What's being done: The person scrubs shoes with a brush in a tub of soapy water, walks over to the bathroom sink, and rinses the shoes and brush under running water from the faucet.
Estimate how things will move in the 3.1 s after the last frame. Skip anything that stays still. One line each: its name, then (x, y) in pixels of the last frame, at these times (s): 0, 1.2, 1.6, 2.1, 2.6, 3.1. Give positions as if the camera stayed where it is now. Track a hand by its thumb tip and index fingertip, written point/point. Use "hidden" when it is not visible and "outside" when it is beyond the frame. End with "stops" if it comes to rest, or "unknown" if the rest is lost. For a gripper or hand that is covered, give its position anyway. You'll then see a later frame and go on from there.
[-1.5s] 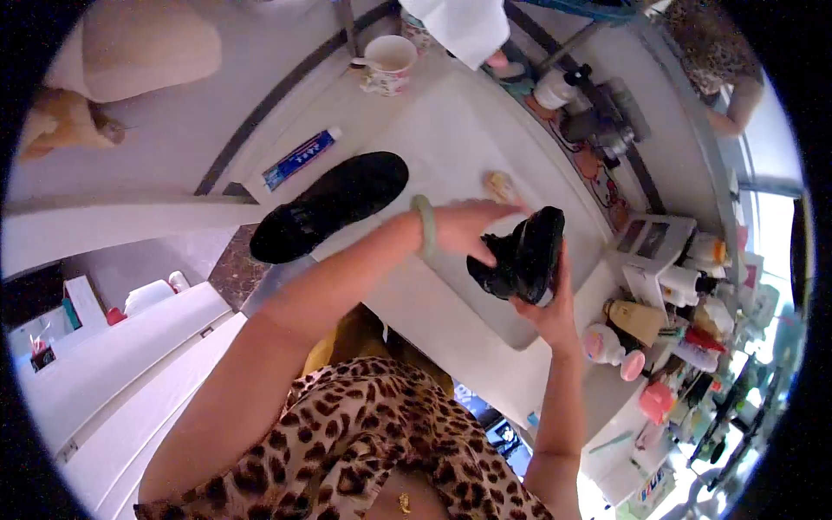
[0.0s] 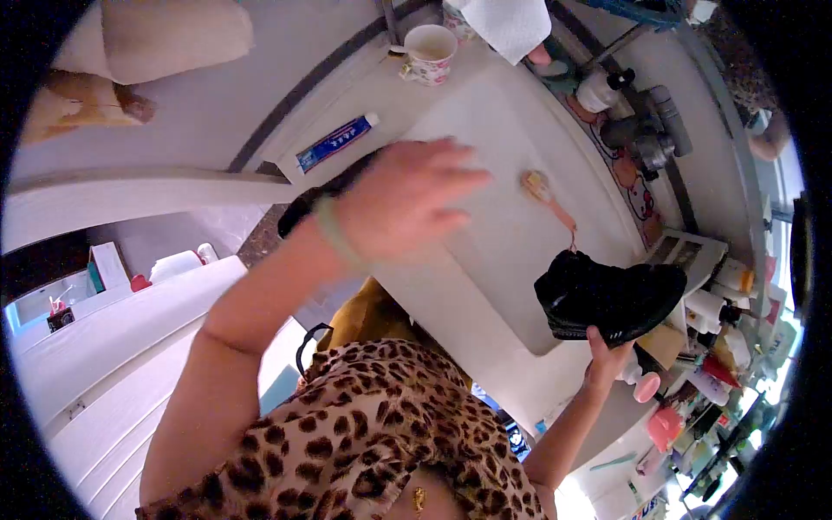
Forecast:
black shoe: (605, 298) (585, 298) (579, 304) (579, 305) (600, 302) (606, 299)
black shoe: (341, 186) (360, 198) (360, 207) (401, 206) (560, 176) (582, 180)
left hand: (448, 200)/(473, 156) (305, 170)/(316, 177) (316, 177)/(341, 188) (355, 191)/(383, 191) (485, 197)/(493, 112) (504, 193)/(520, 116)
right hand: (577, 310)/(615, 289) (562, 306)/(597, 289) (560, 309)/(594, 290) (559, 313)/(598, 291) (574, 316)/(637, 291) (578, 318)/(640, 290)

